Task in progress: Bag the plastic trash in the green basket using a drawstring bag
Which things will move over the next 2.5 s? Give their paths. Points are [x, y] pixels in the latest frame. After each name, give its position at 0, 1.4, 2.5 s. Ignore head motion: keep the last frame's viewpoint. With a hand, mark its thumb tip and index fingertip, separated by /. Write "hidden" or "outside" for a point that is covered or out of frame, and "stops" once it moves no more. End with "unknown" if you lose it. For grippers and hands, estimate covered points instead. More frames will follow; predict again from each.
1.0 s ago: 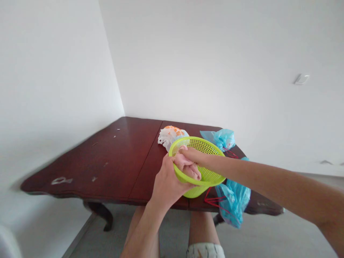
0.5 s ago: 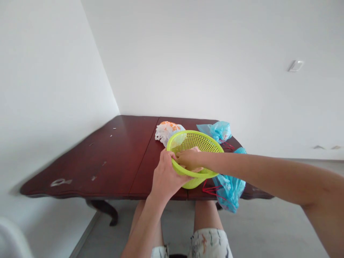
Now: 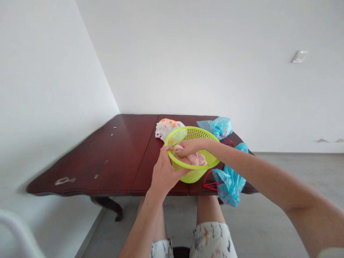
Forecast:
pink cloth: [193, 157] hidden [133, 163]
blue drawstring bag: [231, 179] [231, 179] [223, 229]
right hand: [176, 153]/[180, 151] [248, 216]/[248, 208] [228, 228]/[224, 207]

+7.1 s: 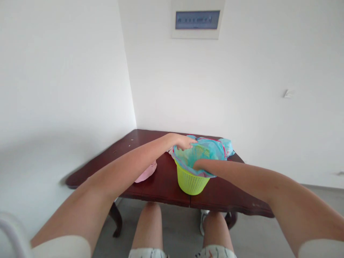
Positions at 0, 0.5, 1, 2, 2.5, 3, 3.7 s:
blue drawstring bag: [198, 155] [199, 158] [197, 158] [198, 160] [195, 160] [195, 162] [196, 163]
left hand: [191, 151]/[198, 146] [189, 167]/[183, 165] [183, 150]/[186, 149] [174, 166]/[175, 162] [172, 174]/[174, 174] [183, 177]/[186, 171] [185, 187]/[186, 179]

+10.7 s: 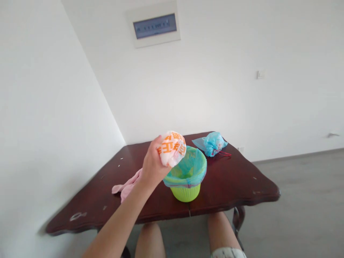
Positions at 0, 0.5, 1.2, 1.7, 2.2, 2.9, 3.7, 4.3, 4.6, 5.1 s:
blue drawstring bag: [187, 168] [187, 168] [187, 168] [185, 168] [184, 168] [187, 167] [184, 165] [185, 164] [186, 163] [186, 157]
white and orange plastic bag: [173, 148] [180, 169] stops
left hand: [174, 158]/[161, 138] [184, 166]/[186, 165] [163, 183]/[163, 180] [162, 182]/[162, 183] [170, 181]/[172, 180] [177, 178]/[179, 178] [156, 170]/[155, 175] [151, 160]/[155, 164] [153, 153]/[158, 151] [158, 148]/[160, 155]

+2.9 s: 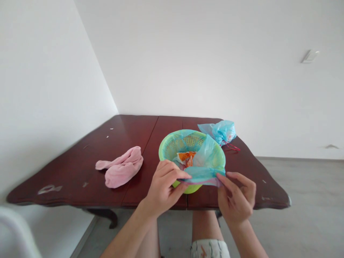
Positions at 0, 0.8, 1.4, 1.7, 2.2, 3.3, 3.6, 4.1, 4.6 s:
blue drawstring bag: [195, 159] [190, 155] [189, 153] [189, 150] [193, 146] [197, 155] [194, 156] [189, 157] [197, 163]
left hand: [189, 180]/[190, 179] [158, 164]/[154, 167] [150, 145]/[154, 150] [153, 132]/[159, 131] [161, 128]/[161, 137] [136, 148]/[127, 161] [131, 161]/[140, 157] [127, 162]/[143, 151] [116, 134]/[116, 159]
right hand: [222, 181]/[217, 174] [223, 157]/[226, 163] [225, 146]/[220, 142] [219, 141]/[213, 138] [237, 145]/[229, 139] [260, 148]/[257, 158] [229, 159]/[227, 149] [219, 181]/[229, 188] outside/[292, 187]

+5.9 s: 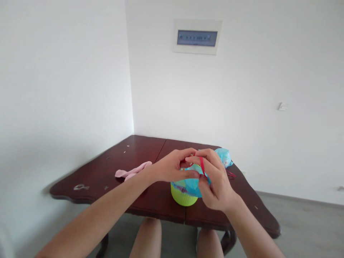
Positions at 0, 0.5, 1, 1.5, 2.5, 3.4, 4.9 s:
blue drawstring bag: [191, 182] [191, 184] [182, 179] [184, 174] [181, 173] [193, 173] [197, 148]
left hand: [201, 178]/[199, 163] [204, 179]/[197, 176] [192, 153]/[191, 166] [191, 149]/[188, 160] [179, 157]/[183, 158] [182, 164]/[192, 165] [175, 195]/[166, 175]
right hand: [198, 175]/[183, 158] [199, 175]/[189, 172] [195, 162]/[196, 163] [198, 161]/[199, 164] [187, 164]/[184, 169] [215, 152]/[208, 156] [199, 136]/[201, 125]

